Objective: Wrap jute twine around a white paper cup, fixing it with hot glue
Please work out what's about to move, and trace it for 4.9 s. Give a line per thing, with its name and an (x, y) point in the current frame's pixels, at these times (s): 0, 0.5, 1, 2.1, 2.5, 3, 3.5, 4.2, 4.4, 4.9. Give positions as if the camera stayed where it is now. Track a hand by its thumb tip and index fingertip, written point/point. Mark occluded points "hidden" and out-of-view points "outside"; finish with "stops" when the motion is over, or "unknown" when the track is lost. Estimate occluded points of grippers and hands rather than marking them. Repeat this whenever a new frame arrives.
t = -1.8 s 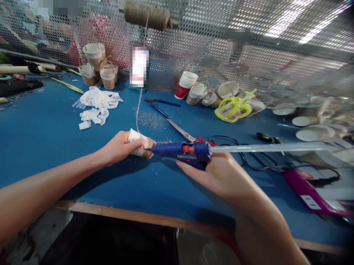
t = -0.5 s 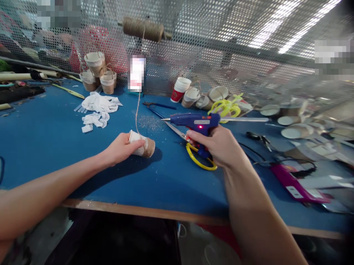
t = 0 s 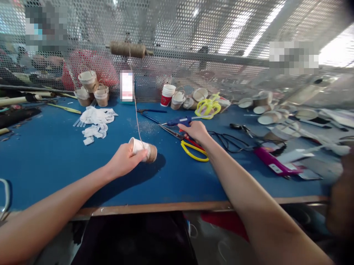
white paper cup wrapped with twine: (143, 151) (146, 155) (146, 155) (149, 157) stops
jute twine strand: (137, 118) (142, 121) (154, 118) (152, 123) (151, 123) (150, 124) (155, 123) (151, 124) stops
left hand: (146, 151)/(144, 158) (150, 154)/(147, 160) (150, 150)/(149, 154) (153, 155)/(151, 158) (152, 156)/(150, 161) (153, 160)/(148, 166) (151, 158)/(146, 165) (151, 163)/(143, 169) (152, 162)/(144, 168) (153, 162)/(149, 168)
right hand: (179, 125)/(183, 132) (148, 140)/(146, 142) (154, 138)/(156, 140) (152, 141)/(153, 144) (151, 142)/(152, 145) (150, 143)/(152, 146) (154, 138)/(156, 141) (151, 144)/(153, 149) (151, 143)/(153, 147) (152, 141)/(152, 146)

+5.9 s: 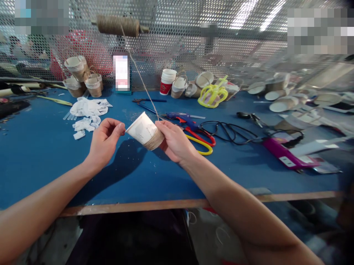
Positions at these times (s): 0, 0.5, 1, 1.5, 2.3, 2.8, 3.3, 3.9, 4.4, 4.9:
white paper cup wrapped with twine: (145, 132) (140, 143) (138, 150) (137, 150) (137, 151) (137, 151) (139, 149) (143, 152) (144, 158) (143, 155)
jute twine strand: (152, 103) (145, 107) (140, 115) (140, 116) (138, 116) (139, 116) (139, 113) (137, 104) (129, 118) (121, 116)
left hand: (124, 124)/(123, 128) (131, 130)/(135, 138) (145, 147)/(144, 150) (145, 148)/(143, 150) (144, 149)/(140, 152) (143, 150)/(140, 152) (144, 150)/(142, 153) (149, 161)/(150, 158) (147, 168)/(150, 161) (145, 165)/(153, 156)
right hand: (153, 121)/(153, 126) (147, 130)/(148, 133) (142, 138)/(142, 139) (142, 139)/(142, 141) (141, 141)/(141, 142) (141, 141)/(141, 141) (141, 139)/(141, 140) (134, 106)/(133, 113) (142, 141)/(136, 146) (144, 169)/(139, 165)

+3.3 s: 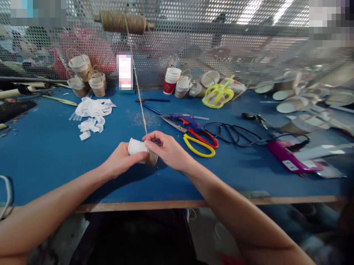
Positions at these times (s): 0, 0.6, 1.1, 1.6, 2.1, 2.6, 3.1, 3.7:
white paper cup wrapped with twine: (143, 152) (146, 155) (148, 162) (147, 160) (141, 145) stops
blue hot glue gun: (188, 120) (188, 120) (188, 120) (188, 120) (188, 120) (189, 106) (177, 132) (180, 141)
jute twine strand: (143, 117) (141, 106) (133, 120) (125, 118) (134, 120) stops
left hand: (147, 153)/(146, 155) (152, 164)/(154, 160) (151, 172)/(153, 165) (150, 170)/(157, 161) (147, 152)/(148, 147) (146, 151)/(149, 145) (146, 145)/(147, 144) (146, 151)/(149, 145)
right hand: (145, 142)/(145, 143) (138, 109)/(137, 116) (145, 143)/(140, 147) (147, 170)/(142, 166) (190, 122)/(191, 120) (184, 121)/(186, 121) (165, 140)/(168, 145) (170, 148)/(175, 151)

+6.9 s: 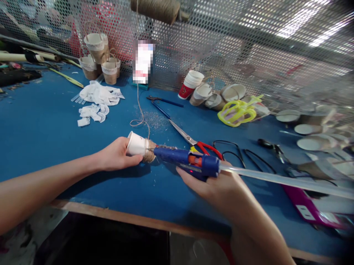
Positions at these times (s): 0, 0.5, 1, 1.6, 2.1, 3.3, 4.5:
white paper cup wrapped with twine: (141, 147) (142, 148) (141, 147) (142, 148) (141, 145) (139, 146) (145, 160)
blue hot glue gun: (192, 162) (192, 158) (193, 158) (193, 158) (189, 165) (209, 123) (202, 132)
jute twine strand: (141, 119) (141, 119) (141, 119) (141, 119) (141, 119) (141, 119) (168, 127)
left hand: (145, 159)/(152, 154) (143, 160)/(149, 156) (144, 159)/(152, 152) (143, 161)/(147, 158) (144, 156)/(153, 150) (141, 157)/(142, 153) (145, 173)/(145, 167)
right hand: (186, 167)/(180, 168) (181, 161)/(180, 169) unknown

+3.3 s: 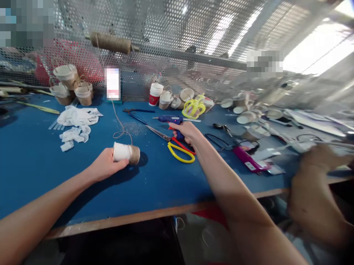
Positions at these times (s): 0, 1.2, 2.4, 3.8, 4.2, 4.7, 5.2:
white paper cup wrapped with twine: (126, 154) (133, 163) stops
blue hot glue gun: (174, 122) (170, 129) stops
jute twine strand: (121, 129) (143, 132) (136, 134) stops
left hand: (129, 162)/(130, 160) (135, 173)/(134, 169) (135, 177)/(135, 172) (135, 172)/(135, 167) (135, 170)/(135, 166) (136, 173)/(134, 168) (135, 174)/(136, 167)
right hand: (169, 123)/(170, 127) (143, 136)/(143, 142) (136, 144)/(137, 151) (135, 147)/(136, 154) stops

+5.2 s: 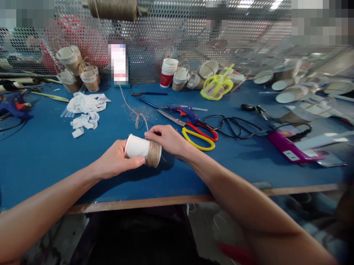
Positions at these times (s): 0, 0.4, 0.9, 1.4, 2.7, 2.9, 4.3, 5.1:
white paper cup wrapped with twine: (143, 150) (143, 150) (144, 148) (143, 146) (140, 141) stops
blue hot glue gun: (186, 113) (186, 113) (186, 113) (186, 113) (196, 88) (184, 106) (182, 131) (183, 132)
jute twine strand: (144, 121) (144, 121) (143, 117) (141, 118) (133, 118) stops
left hand: (146, 162)/(146, 155) (146, 162)/(145, 156) (144, 155)/(141, 161) (148, 143)/(148, 142) (143, 147)/(145, 147) (142, 146)/(145, 144) (144, 151)/(145, 147) (144, 149)/(145, 145)
right hand: (145, 134)/(147, 141) (145, 134)/(147, 141) (148, 125)/(148, 137) (147, 133)/(145, 134) (185, 105)/(189, 107) (176, 121)/(175, 120) (170, 143)/(186, 148) (172, 145)/(178, 144)

